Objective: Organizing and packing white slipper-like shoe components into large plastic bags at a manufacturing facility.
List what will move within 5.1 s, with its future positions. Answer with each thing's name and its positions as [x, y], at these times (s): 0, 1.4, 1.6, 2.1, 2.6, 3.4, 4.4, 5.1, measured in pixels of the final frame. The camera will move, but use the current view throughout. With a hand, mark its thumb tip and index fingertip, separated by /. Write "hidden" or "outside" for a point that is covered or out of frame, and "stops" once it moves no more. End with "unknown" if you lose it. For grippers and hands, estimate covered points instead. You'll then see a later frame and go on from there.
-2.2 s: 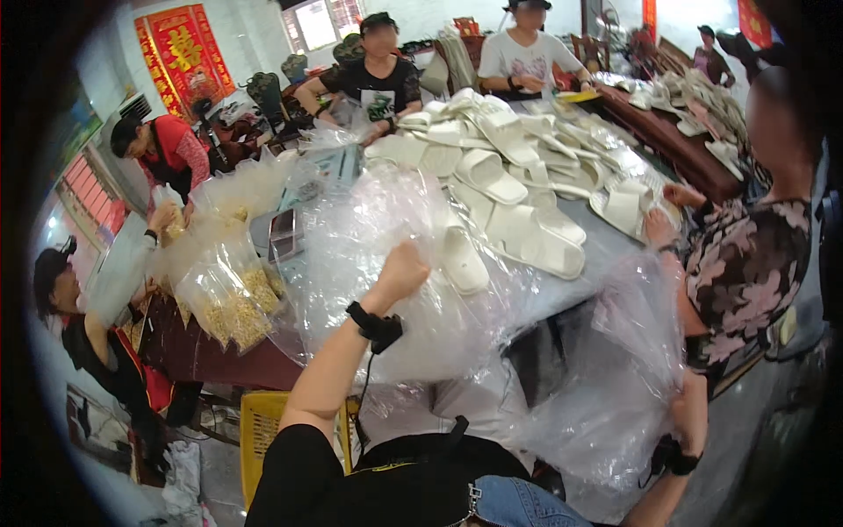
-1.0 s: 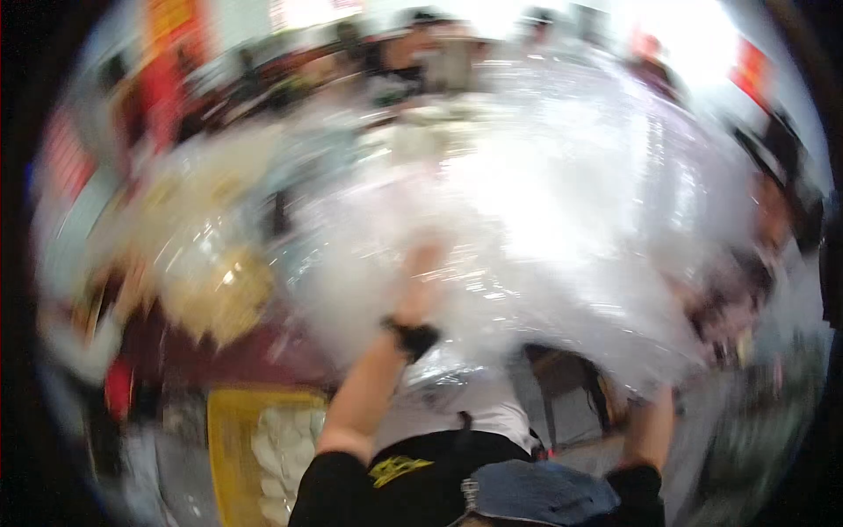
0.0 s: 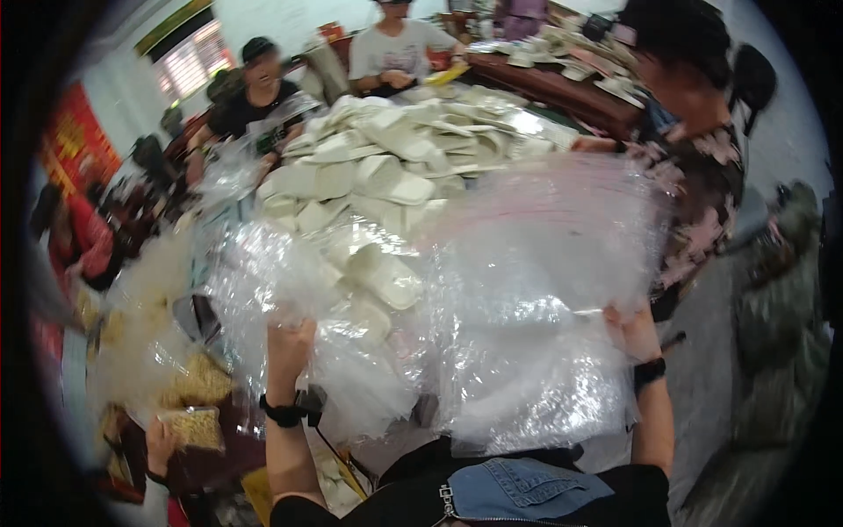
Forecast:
stack of clear plastic zip bags: [540, 296] [352, 187] [323, 130] [263, 147] [308, 164] [276, 185] [327, 127] [354, 141]
loose bundle of clear plastic zip bags: [303, 323] [330, 336] [323, 328] [318, 320] [318, 327] [318, 321] [325, 316] [331, 321]
left hand: [311, 321]/[309, 327] [361, 325]/[365, 332] [358, 325]/[359, 329] [361, 328]/[360, 330] [364, 322]/[362, 321] [355, 329]/[353, 329] [372, 318]/[368, 310] [376, 322]/[370, 317]
right hand: [609, 313]/[610, 307] [436, 199]/[420, 184] [422, 157]/[401, 150] [338, 165]/[316, 166] [370, 174]/[363, 175] [357, 194]/[349, 191] [383, 193]/[376, 189] [416, 203]/[411, 200]

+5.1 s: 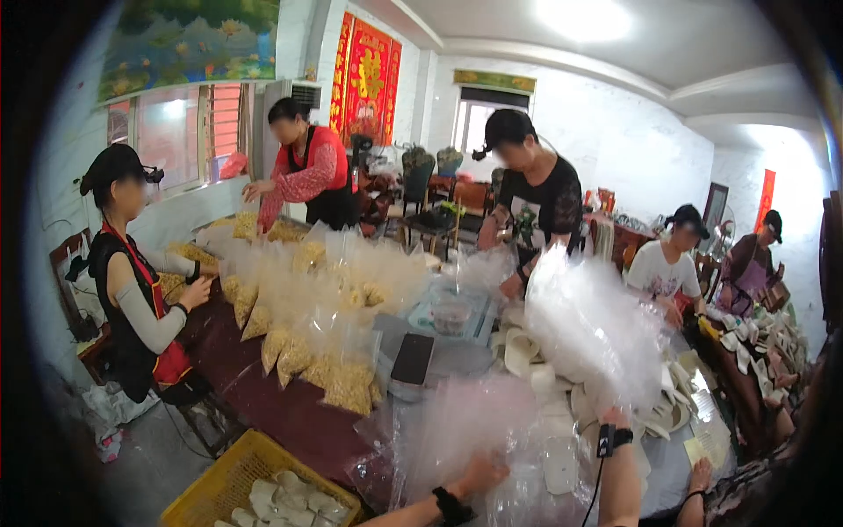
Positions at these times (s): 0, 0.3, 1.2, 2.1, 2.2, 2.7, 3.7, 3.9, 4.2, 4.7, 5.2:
stack of clear plastic zip bags: [593, 329] [582, 348] [565, 354] [577, 353] [564, 354] [571, 355] [573, 354] [582, 354] [575, 357] stops
left hand: [502, 471]/[502, 465] [500, 471]/[498, 472] [502, 464]/[500, 467] [502, 478]/[498, 475] [499, 479]/[495, 476] [502, 477]/[501, 468] [502, 475]/[500, 465] [503, 474]/[501, 462] [492, 481]/[493, 470] [500, 475]/[498, 470] [492, 474]/[488, 476]
right hand: [591, 412]/[590, 406] [610, 406]/[608, 398] [592, 394]/[596, 383] [596, 412]/[604, 399] [594, 410]/[603, 396] [594, 407]/[602, 392] [594, 406]/[601, 393] [595, 409]/[600, 397] [592, 407]/[596, 398] [594, 411]/[589, 404] [592, 394]/[587, 381]

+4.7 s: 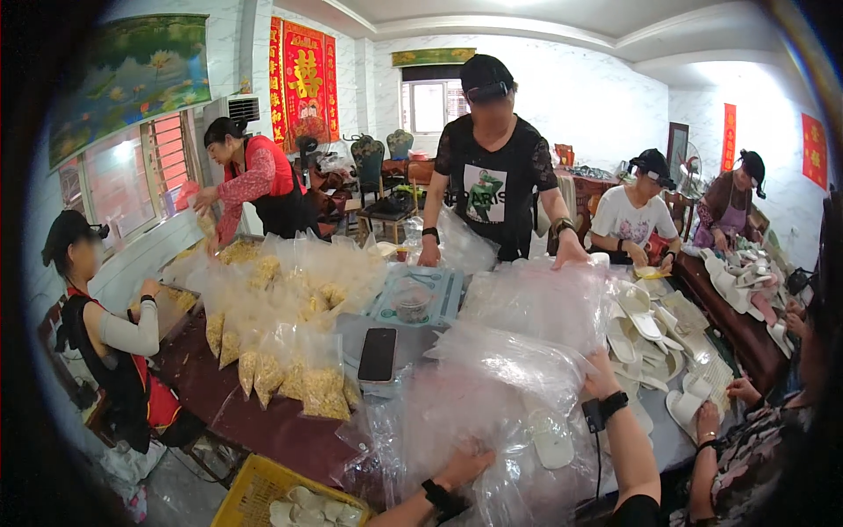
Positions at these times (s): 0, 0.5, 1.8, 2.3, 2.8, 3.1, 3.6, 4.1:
stack of clear plastic zip bags: [529, 323] [530, 319] [450, 249] stops
loose bundle of clear plastic zip bags: [454, 428] [459, 425] [456, 426] [448, 437] [385, 434] [381, 446] [474, 430] [494, 427]
pair of white slippers in a clear bag: [547, 435] [547, 435] [547, 435] [547, 435] [547, 435] [528, 427] [619, 399] [690, 395]
left hand: [494, 454]/[492, 449] [487, 455]/[484, 456] [481, 452]/[483, 454] [459, 450]/[464, 450] [397, 435]/[400, 436] [375, 432]/[380, 434] [482, 423]/[473, 415] [530, 447]/[523, 411]
right hand: [578, 372]/[571, 365] [573, 355]/[565, 343] [543, 423]/[549, 388] [561, 413]/[562, 392] [518, 433]/[528, 393] [528, 408]/[525, 395] [595, 404]/[591, 390] [666, 440]/[662, 433]

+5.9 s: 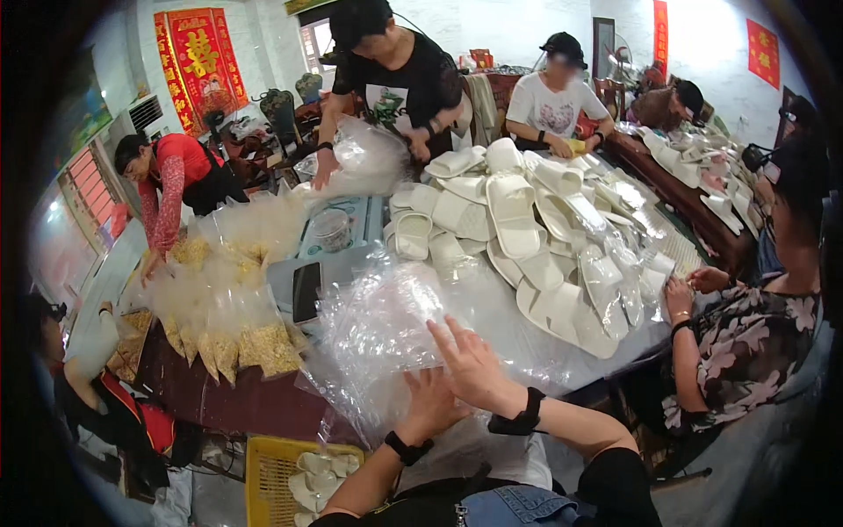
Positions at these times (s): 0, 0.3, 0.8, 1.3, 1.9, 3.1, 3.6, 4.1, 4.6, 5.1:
loose bundle of clear plastic zip bags: [402, 336] [422, 337] [433, 358] [427, 369] [425, 368] [462, 250] [431, 361] [429, 352] [434, 338] [444, 345]
left hand: [476, 409]/[462, 362] [482, 407]/[465, 359] [359, 381]/[325, 362] [393, 371]/[340, 332] [366, 385]/[320, 352] [323, 323]/[293, 301] [301, 377]/[290, 357] [396, 343]/[392, 307] [466, 401]/[467, 380] [427, 389]/[439, 344]
right hand: [442, 372]/[446, 317] [475, 339]/[494, 288] [511, 340]/[518, 295] [490, 379]/[475, 314] [470, 358]/[481, 303] [526, 306]/[509, 289] [516, 375]/[503, 378] [517, 374]/[503, 377] [504, 317]/[482, 317] [540, 331]/[512, 326]

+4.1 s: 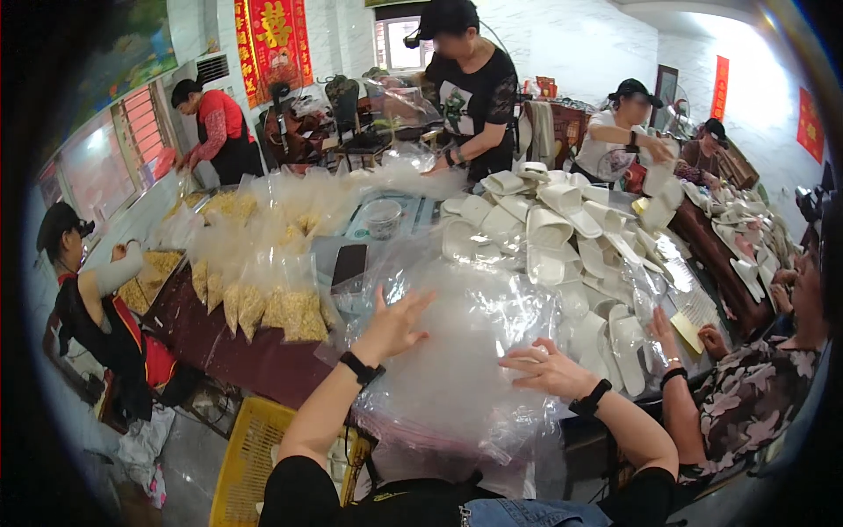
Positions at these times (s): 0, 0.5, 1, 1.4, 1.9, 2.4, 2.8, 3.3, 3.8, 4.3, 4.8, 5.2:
loose bundle of clear plastic zip bags: [454, 349] [462, 337] [469, 346] [459, 346] [456, 350] [439, 344] [450, 353] [470, 358] [467, 364] [466, 363] [480, 359] [478, 368]
left hand: [424, 334]/[429, 299] [479, 401]/[485, 382] [442, 384]/[466, 343] [477, 380]/[498, 357] [433, 332]/[436, 318] [351, 317]/[346, 300] [339, 407]/[327, 368] [390, 356]/[385, 303] [373, 354]/[360, 308] [395, 362]/[399, 347] [470, 374]/[477, 351] [425, 350]/[410, 312]
right hand: [531, 388]/[517, 388] [530, 333]/[509, 329] [560, 353]/[535, 342] [524, 349]/[509, 326] [493, 389]/[500, 353] [497, 391]/[506, 353] [491, 399]/[495, 351] [527, 386]/[542, 342] [553, 371]/[582, 336] [541, 367]/[561, 336] [549, 370]/[576, 345] [463, 399]/[479, 353]

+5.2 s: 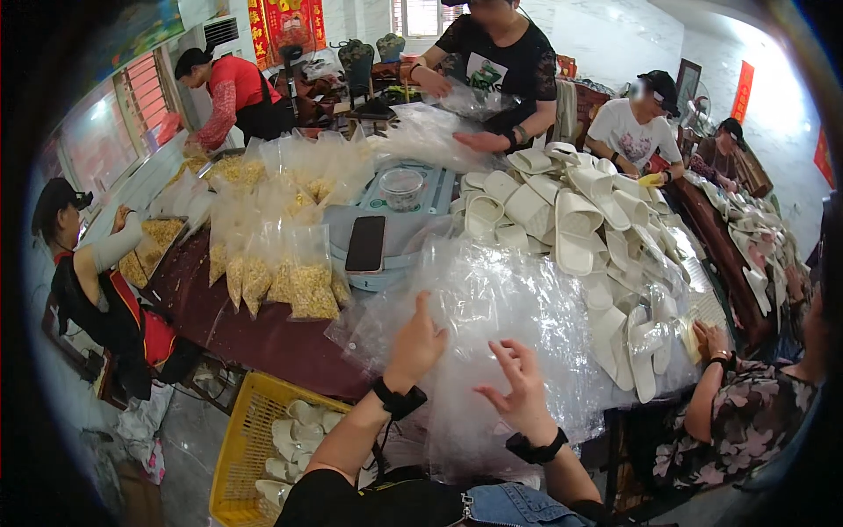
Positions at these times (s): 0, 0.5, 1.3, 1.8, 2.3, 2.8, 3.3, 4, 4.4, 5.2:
loose bundle of clear plastic zip bags: [494, 356] [503, 346] [491, 336] [494, 342] [476, 355] [481, 345] [478, 346] [461, 355] [479, 349] [497, 339]
left hand: [437, 333]/[423, 292] [441, 335]/[429, 281] [457, 339]/[444, 288] [457, 376]/[470, 338] [445, 397]/[453, 357] [465, 383]/[472, 345] [465, 385]/[475, 347] [465, 384]/[470, 346] [466, 375]/[468, 331] [458, 376]/[477, 338]
right hand: [478, 388]/[498, 342] [462, 373]/[496, 316] [462, 310]/[472, 255] [414, 307]/[422, 269] [486, 315]/[484, 267] [496, 306]/[489, 264] [466, 302]/[444, 265] [457, 302]/[444, 272] [517, 360]/[494, 317] [596, 324]/[606, 290]

